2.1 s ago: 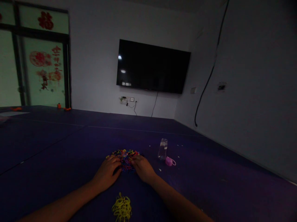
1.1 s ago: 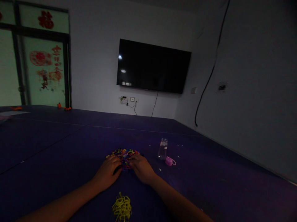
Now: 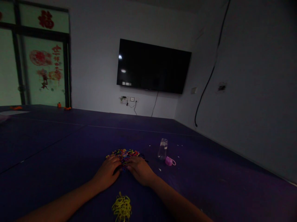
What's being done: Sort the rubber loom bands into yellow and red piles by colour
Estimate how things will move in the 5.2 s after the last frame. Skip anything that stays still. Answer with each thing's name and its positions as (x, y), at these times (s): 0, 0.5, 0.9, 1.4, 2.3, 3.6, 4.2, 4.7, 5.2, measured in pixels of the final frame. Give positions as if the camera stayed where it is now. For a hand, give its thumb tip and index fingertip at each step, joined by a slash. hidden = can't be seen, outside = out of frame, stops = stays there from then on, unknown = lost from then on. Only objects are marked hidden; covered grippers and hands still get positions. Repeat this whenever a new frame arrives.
yellow rubber loom band: hidden hidden hidden hidden hidden (121, 167) (123, 195) hidden hidden
left hand: (120, 169)/(123, 168) (120, 169)/(124, 169) (120, 170)/(124, 168) (120, 169)/(123, 170) (120, 169)/(123, 169) (119, 167)/(120, 171) (124, 193)/(119, 198) (124, 171)/(120, 180) (120, 168)/(125, 166)
right hand: (128, 167)/(124, 168) (129, 168)/(125, 168) (129, 166)/(126, 167) (127, 168)/(124, 166) (128, 169)/(125, 166) (127, 171)/(121, 167) (132, 163)/(129, 159) (137, 159)/(135, 152) (130, 163)/(124, 161)

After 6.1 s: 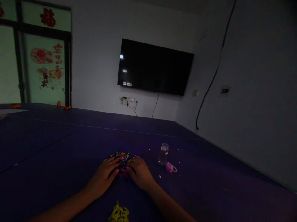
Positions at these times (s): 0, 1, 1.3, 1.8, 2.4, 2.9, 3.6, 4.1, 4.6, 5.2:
yellow rubber loom band: hidden hidden hidden hidden hidden hidden hidden (130, 166) (127, 167) (122, 200)
left hand: (117, 171)/(121, 166) (119, 171)/(122, 172) (119, 172)/(122, 173) (119, 171)/(123, 171) (120, 177)/(129, 167) (120, 178)/(131, 168) (118, 179)/(131, 170) (119, 178)/(131, 168) (121, 174)/(129, 169) (124, 197)/(121, 203)
right hand: (127, 168)/(125, 167) (129, 168)/(125, 168) (129, 168)/(125, 167) (138, 157)/(131, 164) (130, 167)/(127, 167) (131, 168)/(126, 170) (133, 168)/(128, 170) (131, 167)/(130, 159) (133, 167)/(128, 165) (137, 169)/(129, 170)

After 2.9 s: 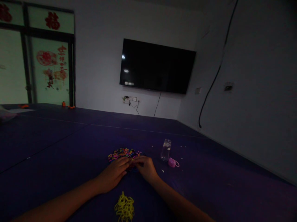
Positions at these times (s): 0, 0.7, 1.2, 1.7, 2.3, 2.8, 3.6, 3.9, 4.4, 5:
yellow rubber loom band: hidden hidden (134, 161) (130, 162) (126, 191) (126, 198) hidden hidden hidden hidden
left hand: (124, 173)/(134, 163) (122, 173)/(135, 165) (123, 173)/(134, 163) (125, 169)/(133, 164) (128, 188)/(126, 194) (131, 192)/(126, 205) (121, 168)/(125, 171) (123, 172)/(126, 175) (123, 172)/(127, 171) (126, 176)/(132, 172)
right hand: (134, 163)/(130, 165) (137, 164)/(132, 165) (134, 162)/(133, 154) (136, 163)/(131, 161) (140, 164)/(133, 165) (139, 164)/(131, 162) (138, 167)/(130, 165) (137, 168)/(130, 165) (138, 168)/(130, 166) (139, 161)/(132, 157)

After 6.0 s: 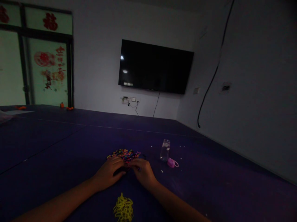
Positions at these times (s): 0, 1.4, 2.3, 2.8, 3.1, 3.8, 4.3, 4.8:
left hand: (125, 173)/(128, 170) (126, 174)/(122, 185) (124, 168)/(123, 174) (124, 168)/(124, 174) (124, 169)/(124, 174) (123, 169)/(123, 173) (115, 159)/(117, 160) (106, 157)/(110, 153)
right hand: (132, 167)/(125, 167) (139, 161)/(133, 157) (138, 160)/(133, 160) (139, 162)/(133, 161) (138, 162)/(132, 161) (137, 160)/(132, 160) (121, 178)/(126, 192) (121, 178)/(126, 192)

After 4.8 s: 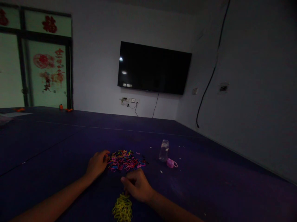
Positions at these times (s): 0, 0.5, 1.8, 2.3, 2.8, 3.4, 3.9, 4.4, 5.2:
left hand: (106, 158)/(110, 154) (107, 159)/(112, 156) (108, 158)/(111, 153) (108, 159)/(112, 155) (108, 157)/(111, 152) (107, 160)/(112, 155) (109, 159)/(113, 156) (110, 161)/(115, 160) (110, 157)/(112, 155)
right hand: (121, 179)/(126, 193) (129, 165)/(130, 175) (131, 164)/(131, 170) stops

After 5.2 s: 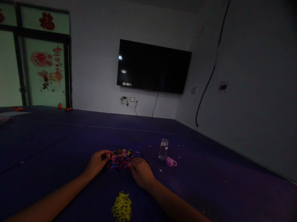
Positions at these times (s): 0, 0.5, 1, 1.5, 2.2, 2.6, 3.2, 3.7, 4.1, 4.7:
left hand: (110, 155)/(112, 154) (110, 155)/(112, 154) (112, 159)/(114, 160) (110, 155)/(111, 158) (111, 157)/(113, 158) (111, 161)/(114, 162) (110, 158)/(113, 158) (110, 162)/(112, 161) (106, 163)/(111, 163) (107, 158)/(112, 155)

